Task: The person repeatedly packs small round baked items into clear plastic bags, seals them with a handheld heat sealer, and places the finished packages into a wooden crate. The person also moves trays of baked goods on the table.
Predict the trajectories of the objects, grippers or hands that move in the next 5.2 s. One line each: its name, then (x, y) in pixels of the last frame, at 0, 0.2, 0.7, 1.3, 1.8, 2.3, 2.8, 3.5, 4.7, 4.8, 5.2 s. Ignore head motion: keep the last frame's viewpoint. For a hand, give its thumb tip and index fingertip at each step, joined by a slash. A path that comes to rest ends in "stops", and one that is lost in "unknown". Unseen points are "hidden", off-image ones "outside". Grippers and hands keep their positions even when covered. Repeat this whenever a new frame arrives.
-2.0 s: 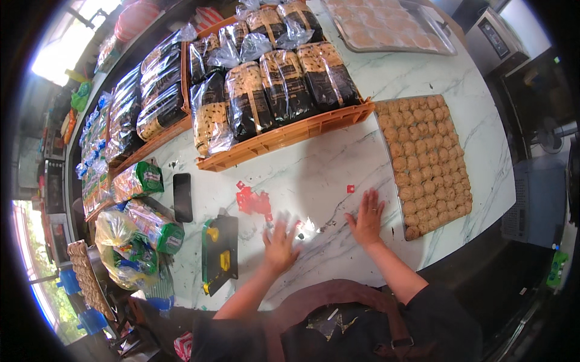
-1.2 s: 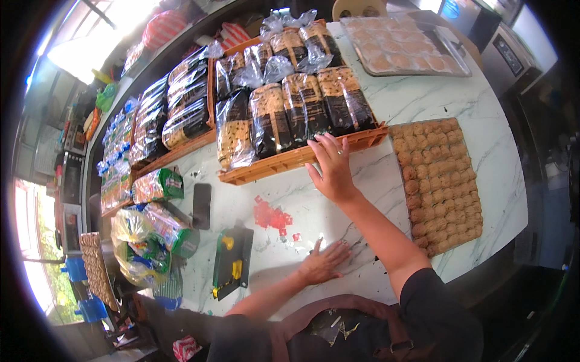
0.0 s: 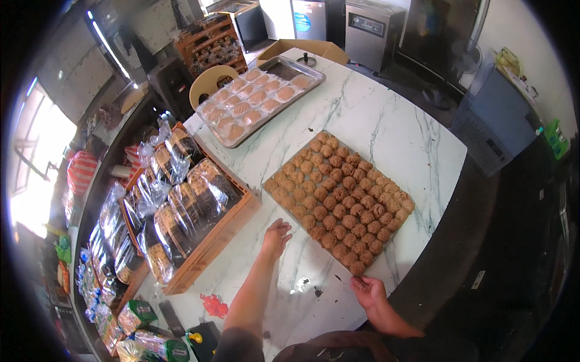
metal tray of round baked buns: (340, 199) (340, 199) (342, 159) (337, 143) stops
metal tray of round baked buns: outside outside outside outside outside outside outside outside (451, 220) (451, 216) (431, 192)
left hand: (285, 229)/(283, 221) (286, 218)/(289, 210) (303, 174)/(295, 167) (305, 289)/(307, 278) outside unknown
right hand: (363, 279)/(358, 274) (360, 283)/(355, 274) (372, 230)/(366, 222) (374, 186)/(370, 187) (264, 256)/(261, 246) outside (123, 359)/(123, 361) outside (492, 165)/(474, 173) (486, 158)/(469, 168) (440, 130)/(435, 139)

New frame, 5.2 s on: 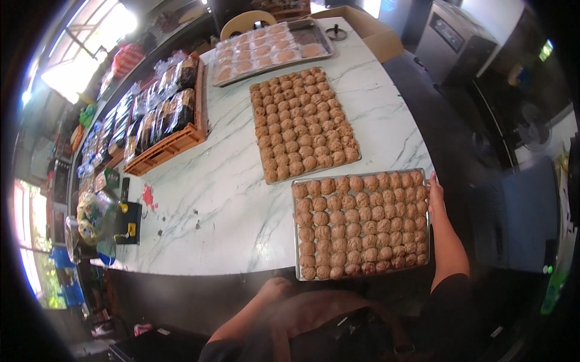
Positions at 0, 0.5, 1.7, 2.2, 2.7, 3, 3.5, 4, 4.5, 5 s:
metal tray of round baked buns: (303, 123) (303, 123) (303, 123) (304, 126) (302, 126) (291, 132) (297, 123) (285, 107) (281, 109) (281, 109)
metal tray of round baked buns: (362, 224) (359, 221) (348, 211) (348, 211) (348, 211) (348, 211) (348, 211) (348, 211) (348, 211) (356, 218)
left hand: (286, 291)/(288, 289) (296, 309)/(297, 308) (262, 201)/(262, 192) (265, 199)/(269, 187) (252, 191)/(258, 183) (231, 193)/(235, 179) (210, 141)/(206, 133) (187, 186)/(188, 174) (225, 199)/(225, 189) (284, 287)/(289, 287)
right hand: (433, 173)/(428, 179) (424, 161)/(424, 161) (375, 134)/(375, 147) (367, 128)/(363, 151) (359, 136)/(353, 147) (345, 163)/(338, 168) (314, 162)/(290, 177) (252, 139)/(247, 148) (245, 149)/(243, 150) (453, 246)/(440, 252)

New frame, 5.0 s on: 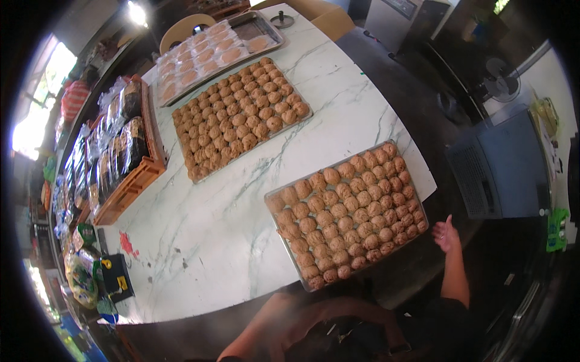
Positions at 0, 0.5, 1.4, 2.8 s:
metal tray of round baked buns: (347, 215) (350, 217) (281, 196) (281, 196)
left hand: (291, 300)/(296, 298) (309, 293)/(311, 285) (231, 288)/(230, 278) (172, 355)/(172, 352)
right hand: (448, 213)/(435, 222) (452, 215)/(424, 218) (425, 190)/(422, 184) (93, 314)/(91, 310)

